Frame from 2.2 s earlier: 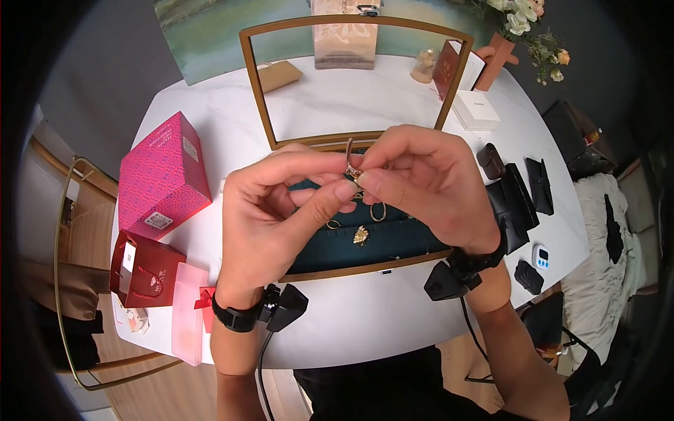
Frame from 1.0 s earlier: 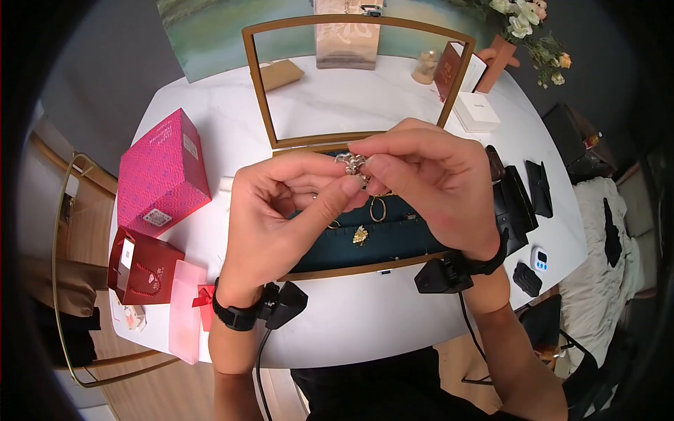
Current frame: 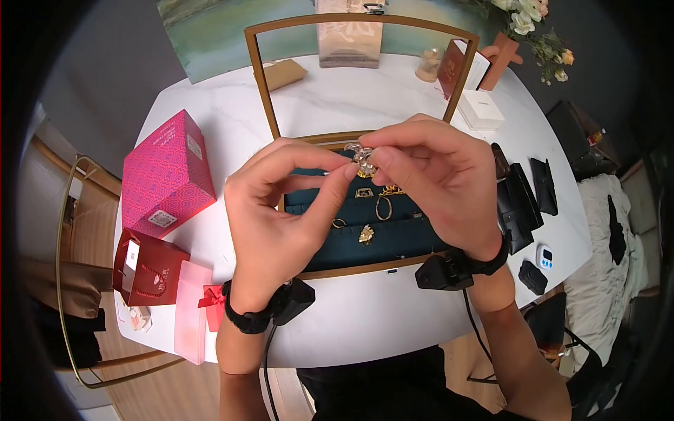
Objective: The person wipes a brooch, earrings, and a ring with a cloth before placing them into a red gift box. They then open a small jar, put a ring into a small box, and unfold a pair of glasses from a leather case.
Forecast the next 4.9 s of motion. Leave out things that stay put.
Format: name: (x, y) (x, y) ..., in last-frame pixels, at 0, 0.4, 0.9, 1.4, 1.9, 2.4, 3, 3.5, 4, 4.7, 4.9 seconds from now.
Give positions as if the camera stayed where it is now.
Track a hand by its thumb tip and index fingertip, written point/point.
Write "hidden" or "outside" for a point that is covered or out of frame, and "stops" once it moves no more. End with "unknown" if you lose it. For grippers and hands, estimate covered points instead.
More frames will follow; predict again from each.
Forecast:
silver rhinestone flower brooch: (362, 160) (362, 158) (376, 152) (373, 155) (319, 149) (331, 146) (354, 159) (358, 144) (334, 136) (324, 157) (331, 164)
left hand: (345, 168)/(344, 157) (350, 173)/(345, 165) (348, 163)/(341, 157) (337, 171)/(333, 150) (334, 149)/(336, 137) (339, 151)/(337, 129) (348, 175)/(347, 146) (332, 156)/(343, 154) (299, 138)/(319, 139) (307, 141)/(314, 143) (318, 148)/(321, 148)
right hand: (385, 159)/(368, 142) (382, 156)/(369, 136) (392, 152)/(375, 129) (392, 143)/(375, 129) (382, 151)/(373, 133) (372, 174)/(362, 163) (395, 154)/(377, 140) (406, 128)/(390, 119) (380, 155)/(376, 151) (363, 183)/(368, 182) (363, 196)/(363, 196)

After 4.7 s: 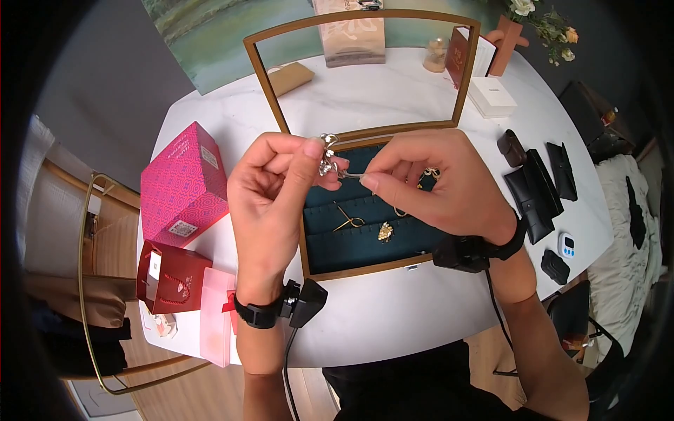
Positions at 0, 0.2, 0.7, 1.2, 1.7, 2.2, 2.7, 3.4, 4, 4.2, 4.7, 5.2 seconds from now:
silver rhinestone flower brooch: (331, 160) (338, 166) (376, 104) (442, 73) (412, 109) (423, 117) (370, 124) (351, 120) (376, 137) (383, 145) (393, 164) (399, 170)
left hand: (311, 146)/(319, 148) (323, 153)/(326, 152) (363, 172)/(368, 148) (403, 196)/(410, 171) (357, 170)/(367, 146) (361, 200)/(373, 151) (343, 176)/(346, 158) (334, 164)/(347, 158) (347, 175)/(356, 176) (349, 189)/(356, 188) (344, 203)/(360, 202) (359, 201)/(374, 203)
right hand: (372, 184)/(377, 181) (373, 196)/(374, 195) (384, 160)/(380, 162) (418, 130)/(409, 125) (384, 169)/(372, 164) (387, 183)/(379, 178) (360, 197)/(359, 198) (355, 188)/(349, 180) (400, 182)/(387, 111) (403, 184)/(391, 109) (408, 209)/(402, 126) (406, 224)/(405, 132)

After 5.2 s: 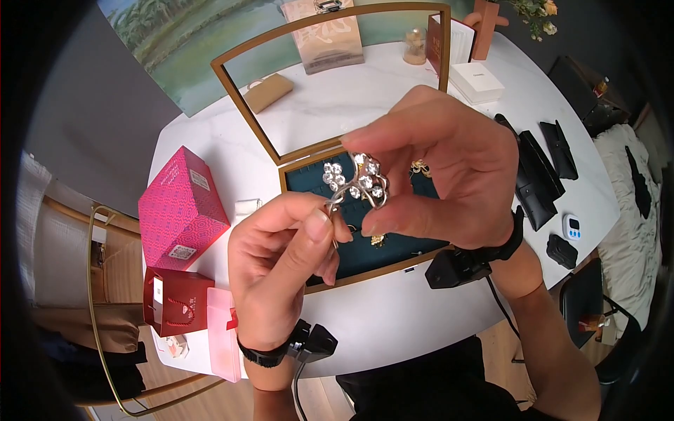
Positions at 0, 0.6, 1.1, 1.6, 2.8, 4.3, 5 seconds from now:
silver rhinestone flower brooch: (353, 182) (360, 193) (348, 206) (338, 192) (333, 185) (352, 182) (346, 163)
left hand: (313, 221)/(336, 219) (339, 223)/(354, 216) (345, 213)/(361, 210) (349, 215)/(364, 210) (355, 212)/(364, 223) (336, 208)/(360, 226) (307, 200)/(337, 222)
right hand: (367, 239)/(350, 142) (361, 251)/(348, 153) (351, 254)/(335, 172) (399, 197)/(334, 153) (413, 122)/(328, 157) (368, 176)/(348, 157) (369, 194)/(338, 133)

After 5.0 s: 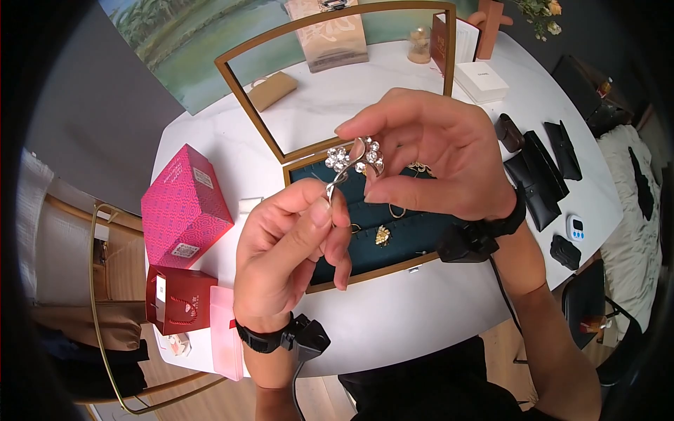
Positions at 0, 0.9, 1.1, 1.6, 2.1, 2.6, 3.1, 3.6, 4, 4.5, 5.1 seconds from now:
silver rhinestone flower brooch: (353, 162) (355, 168) (358, 176) (360, 177) (359, 174) (358, 178) (358, 182) (353, 187) (350, 193) (347, 191) (349, 175)
left hand: (313, 199)/(343, 222) (313, 201)/(341, 217) (318, 199)/(345, 215) (317, 205)/(347, 216) (320, 217)/(344, 226) (325, 228)/(344, 234) (329, 237)/(345, 239) (333, 243)/(353, 247) (348, 251)/(353, 249) (347, 248)/(352, 246) (337, 226)/(355, 233)
right hand: (376, 193)/(345, 131) (376, 199)/(349, 131) (379, 213)/(349, 142) (377, 216)/(350, 142) (381, 206)/(353, 138) (382, 209)/(353, 139) (380, 205)/(348, 143) (371, 200)/(338, 151) (364, 202)/(330, 156) unknown

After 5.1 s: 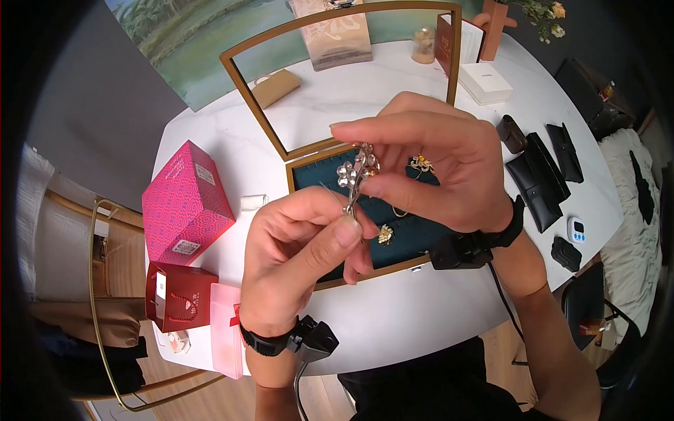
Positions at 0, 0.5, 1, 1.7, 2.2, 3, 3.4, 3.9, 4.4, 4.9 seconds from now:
silver rhinestone flower brooch: (358, 172) (360, 166) (362, 164) (364, 164) (366, 166) (368, 176) (366, 179) (368, 190) (358, 206) (363, 205)
left hand: (346, 223)/(364, 230) (339, 214)/(361, 228) (337, 208)/(361, 226) (330, 203)/(357, 219) (327, 200)/(357, 220) (330, 197)/(359, 214) (330, 195)/(362, 207) (340, 192)/(368, 194) (328, 191)/(349, 172) (314, 188)/(331, 179)
right hand: (373, 186)/(341, 133) (377, 183)/(347, 124) (381, 183)/(350, 123) (386, 187)/(355, 123) (387, 196)/(356, 128) (384, 210)/(355, 140) (382, 214)/(353, 145) (377, 222)/(346, 161) (377, 238)/(356, 210) (373, 249)/(381, 220)

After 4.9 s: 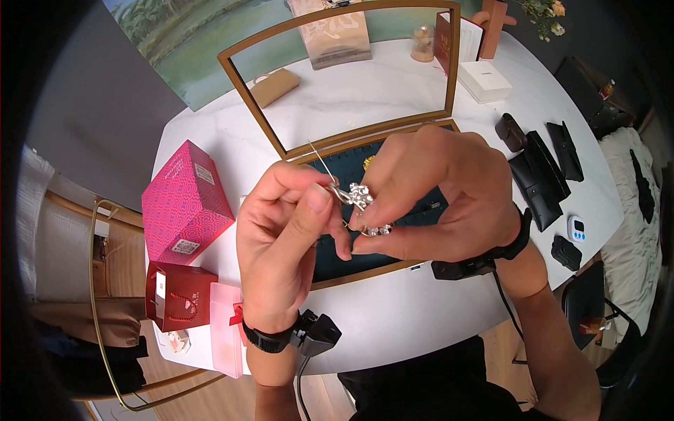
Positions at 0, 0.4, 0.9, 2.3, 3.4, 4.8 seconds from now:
silver rhinestone flower brooch: (359, 204) (368, 209) (369, 207) (377, 212) (355, 191) (347, 169)
left hand: (309, 188)/(327, 179) (310, 196)/(314, 190) (315, 197)/(312, 197) (330, 201)/(316, 206) (294, 176)/(302, 209) (339, 193)/(327, 154)
right hand: (370, 248)/(377, 220) (370, 258)/(382, 220) (371, 265)/(371, 180) (373, 274)/(372, 194) (357, 215)/(349, 162) (367, 148)/(341, 149)

